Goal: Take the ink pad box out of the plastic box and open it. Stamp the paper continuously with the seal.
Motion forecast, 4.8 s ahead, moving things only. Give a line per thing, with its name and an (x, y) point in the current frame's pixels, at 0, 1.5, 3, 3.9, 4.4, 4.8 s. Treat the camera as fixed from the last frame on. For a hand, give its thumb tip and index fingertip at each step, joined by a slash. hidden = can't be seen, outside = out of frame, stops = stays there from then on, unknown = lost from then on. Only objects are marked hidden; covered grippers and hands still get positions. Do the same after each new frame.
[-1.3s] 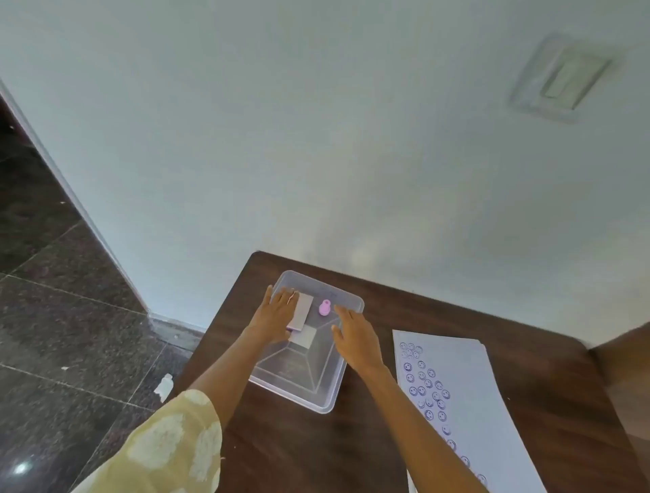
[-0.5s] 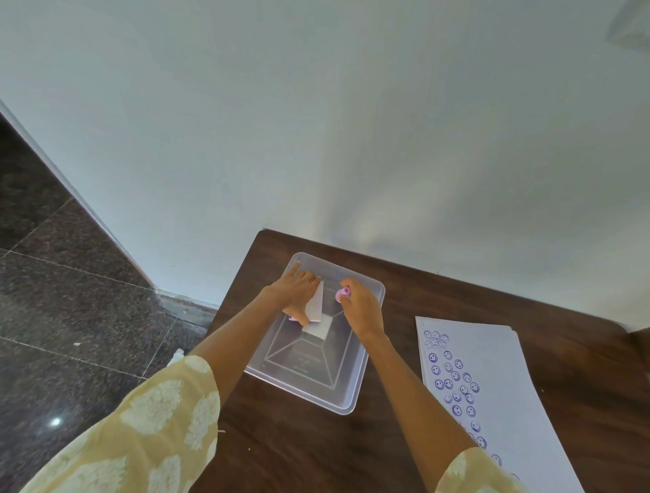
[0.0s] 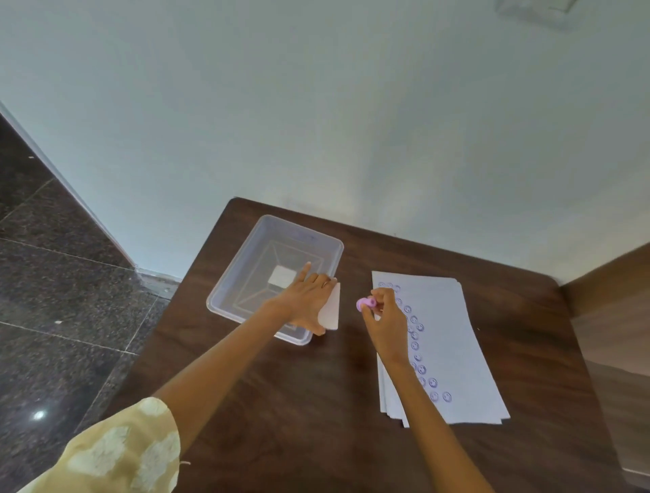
pink seal stamp: (368, 303) (376, 378) (391, 378) (404, 353) (410, 360) (385, 370)
round pink stamp cap: hidden (375, 383) (380, 378) (365, 330) stops
white ink pad lid: (327, 306) (331, 389) (303, 396) stops
left hand: (328, 334)/(339, 281) (343, 413)/(323, 343) (383, 379)/(372, 360) (367, 333)/(365, 321) (365, 333)/(365, 312) (362, 315)/(364, 301)
right hand: (367, 303)/(372, 303) (390, 398)/(394, 381) (390, 374)/(394, 369) (406, 352)/(408, 349) (415, 364)/(405, 356) (384, 370)/(383, 362)

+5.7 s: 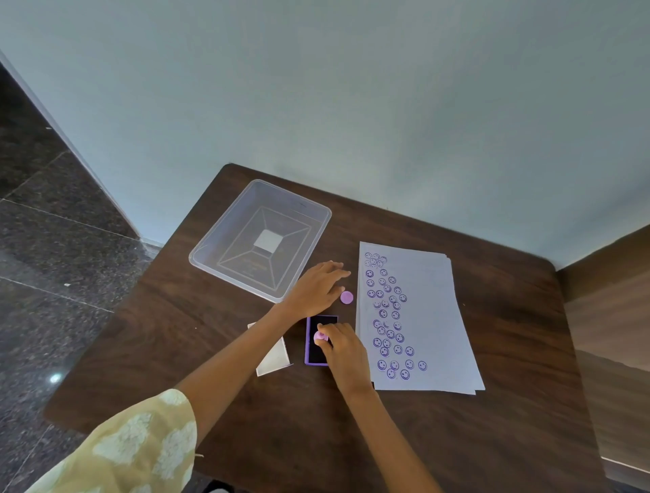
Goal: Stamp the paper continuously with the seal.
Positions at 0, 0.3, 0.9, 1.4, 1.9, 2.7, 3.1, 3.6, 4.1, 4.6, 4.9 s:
pink seal stamp: (320, 337) (360, 332) (412, 310) (422, 311) (362, 330) (322, 333) (414, 323) (413, 322) (429, 315) (403, 318) (396, 313)
left hand: (341, 284)/(346, 272) (353, 290)/(357, 270) (370, 323)/(368, 278) (372, 320)/(369, 280) (345, 276)/(344, 254) (343, 287)/(347, 264) (370, 310)/(366, 272) (373, 327)/(370, 280) (370, 306)/(362, 275) (346, 302)/(345, 279) (349, 301)/(347, 288)
right hand: (320, 333)/(321, 326) (362, 330)/(367, 325) (400, 304)/(415, 311) (409, 303)/(420, 312) (358, 327)/(361, 326) (320, 328)/(323, 327) (406, 322)/(412, 322) (404, 320)/(413, 318) (431, 308)/(434, 319) (408, 310)/(408, 333) (401, 306)/(399, 330)

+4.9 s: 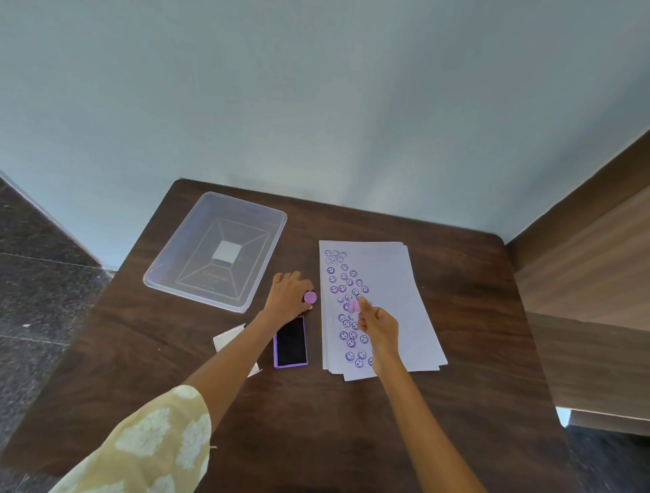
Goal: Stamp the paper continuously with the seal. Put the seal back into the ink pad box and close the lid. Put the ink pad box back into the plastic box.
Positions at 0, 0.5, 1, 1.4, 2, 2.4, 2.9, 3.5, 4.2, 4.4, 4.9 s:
pink seal stamp: (354, 305) (337, 288) (332, 294) (329, 291) (331, 279) (324, 284) (323, 285) (317, 301) stops
round pink stamp cap: (310, 297) (320, 291) (324, 295) (323, 291) (321, 288) (320, 286) (319, 289) (313, 305) stops
white ink pad lid: (237, 351) (237, 351) (237, 351) (237, 351) (237, 351) (237, 351) (237, 351) (237, 351) (249, 354) (259, 341) (294, 340)
left hand: (312, 300)/(310, 287) (323, 296)/(320, 285) (326, 301)/(324, 285) (325, 297)/(323, 277) (333, 291)/(320, 254) (325, 289)/(317, 275) (326, 293)/(324, 275) (295, 331)/(284, 289) (271, 368)/(247, 314) (279, 350)/(253, 302) (283, 369)/(268, 305)
right hand: (359, 298)/(359, 320) (343, 280)/(343, 302) (337, 285)/(341, 307) (333, 281)/(339, 302) (322, 269)/(318, 279) (325, 270)/(320, 284) (327, 277)/(319, 287) (316, 294)/(317, 297) (286, 342)/(285, 322) (271, 361)/(275, 320) (290, 371)/(289, 308)

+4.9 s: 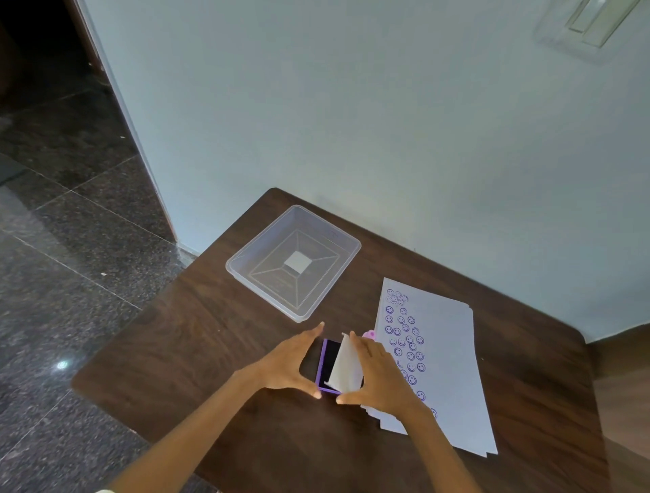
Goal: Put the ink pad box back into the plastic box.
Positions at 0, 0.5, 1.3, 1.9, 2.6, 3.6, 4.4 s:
pink seal stamp: (370, 334) (370, 334) (370, 334) (370, 334) (372, 340) (334, 243) (321, 237)
white ink pad lid: (346, 365) (341, 365) (334, 365) (334, 366) (340, 368) (294, 247) (294, 237)
left hand: (326, 391)/(327, 322) (324, 386)/(328, 323) (324, 386)/(326, 324) (331, 389)/(329, 330) (332, 388)/(346, 338) (284, 266)/(307, 231) (292, 263)/(307, 237)
right hand: (332, 395)/(346, 332) (332, 395)/(342, 334) (329, 394)/(335, 333) (324, 392)/(341, 338) (368, 334)/(370, 329) (332, 242)/(337, 243) (319, 233)/(326, 235)

